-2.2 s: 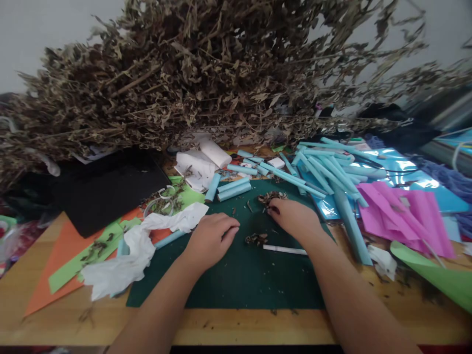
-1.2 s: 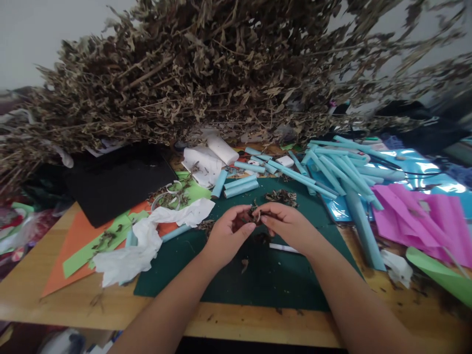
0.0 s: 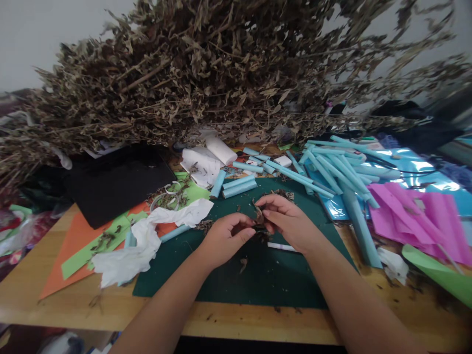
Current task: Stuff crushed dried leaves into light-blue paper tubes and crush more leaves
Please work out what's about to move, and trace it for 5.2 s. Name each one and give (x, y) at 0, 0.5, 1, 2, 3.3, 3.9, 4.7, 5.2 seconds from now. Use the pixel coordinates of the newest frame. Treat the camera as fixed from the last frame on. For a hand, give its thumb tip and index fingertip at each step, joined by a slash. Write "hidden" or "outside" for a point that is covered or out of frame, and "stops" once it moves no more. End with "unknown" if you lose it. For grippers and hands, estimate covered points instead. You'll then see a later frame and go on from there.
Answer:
left hand: (251, 229)/(253, 226) (244, 227)/(247, 236) (243, 234)/(243, 243) (216, 208)/(217, 216) (187, 192)/(185, 185) (258, 239)/(256, 209) (237, 217)/(239, 221) (258, 225)/(252, 215)
right hand: (262, 211)/(257, 206) (260, 217)/(252, 206) (250, 238)/(253, 237) (262, 217)/(260, 221) (272, 222)/(270, 226) (258, 223)/(252, 223) (282, 202)/(273, 204) (274, 209)/(264, 210)

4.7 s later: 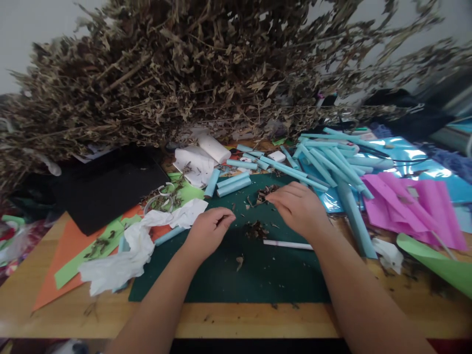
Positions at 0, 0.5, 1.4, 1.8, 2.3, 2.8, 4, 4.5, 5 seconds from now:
thin white stick: (297, 246) (297, 246) (297, 246) (297, 246) (297, 246) (297, 246) hidden (293, 246) (320, 238)
small clump of dried leaves: (256, 231) (256, 231) (256, 231) (256, 231) (256, 231) (256, 231) (255, 238) (270, 238) hidden
left hand: (230, 216)/(233, 220) (251, 223)/(245, 213) (244, 228)/(243, 227) (205, 201)/(202, 210) (179, 188)/(161, 162) (254, 226)/(251, 210) (264, 283)/(251, 227) (282, 290)/(282, 246) (275, 250)/(262, 249)
right hand: (275, 198)/(266, 200) (266, 206)/(257, 208) (273, 201)/(265, 201) (259, 204)/(253, 194) (263, 207)/(259, 207) (254, 209)/(251, 213) (260, 257)/(256, 229) (297, 246)/(298, 245) (309, 227)/(306, 216)

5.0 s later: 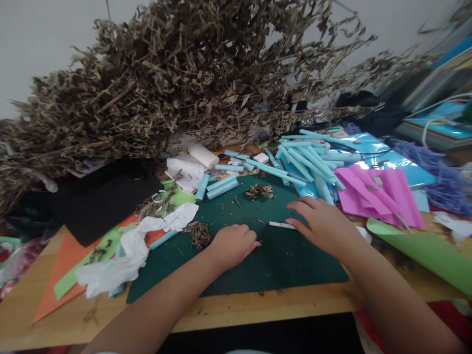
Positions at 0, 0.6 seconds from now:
thin white stick: (294, 227) (292, 238)
left hand: (259, 243)/(249, 245) (234, 196)/(235, 180)
right hand: (287, 219)/(285, 211) (244, 182)/(216, 174)

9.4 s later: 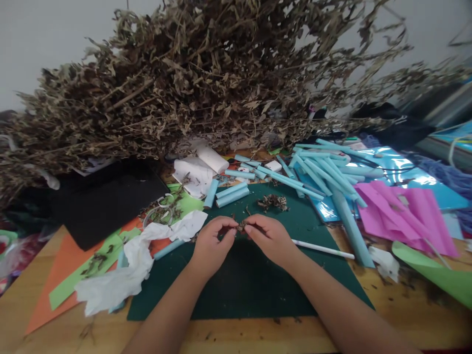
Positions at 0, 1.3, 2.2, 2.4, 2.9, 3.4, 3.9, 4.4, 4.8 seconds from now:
small clump of dried leaves: (240, 227) (234, 230) (221, 229) (228, 233) (231, 232) (227, 236) (222, 242) hidden hidden
pile of crushed dried leaves: (202, 258) (202, 258) (202, 258) (202, 258) (202, 258) (202, 258) (202, 258) (214, 249) (235, 235)
left hand: (232, 229)/(237, 226) (230, 236)/(233, 230) (227, 234)/(223, 225) (232, 238)/(228, 229) (234, 233)/(230, 228) (220, 232)/(220, 229) (205, 238)/(207, 234) (215, 264)/(208, 248) (234, 246)/(227, 239)
right hand: (246, 227)/(241, 231) (238, 231)/(238, 232) (229, 243)/(227, 226) (230, 241)/(228, 234) (237, 234)/(230, 232) (237, 232)/(234, 232) (238, 230)/(231, 227) (246, 227)/(240, 223) (255, 219)/(249, 216)

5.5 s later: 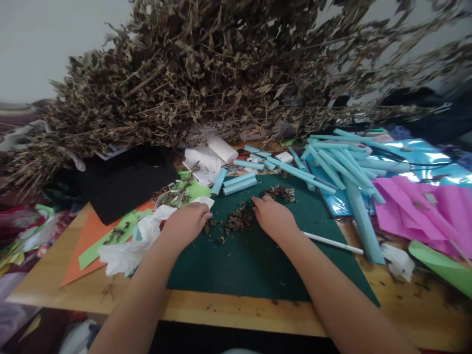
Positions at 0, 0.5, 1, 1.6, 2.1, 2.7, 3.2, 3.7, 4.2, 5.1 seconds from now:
left hand: (210, 214)/(210, 216) (224, 237)/(223, 238) (230, 224)/(228, 226) (204, 229)/(209, 223) (190, 239)/(196, 230) (222, 237)/(227, 222) (247, 187)/(255, 172) (262, 176)/(266, 197) (240, 177)/(269, 156) (220, 165)/(261, 138)
right hand: (258, 207)/(254, 199) (258, 204)/(255, 200) (240, 201)/(243, 198) (262, 202)/(263, 200) (261, 214)/(255, 209) (259, 210)/(262, 211) (245, 179)/(246, 185) (278, 131)/(237, 140) (274, 144)/(253, 107) (237, 242)/(213, 163)

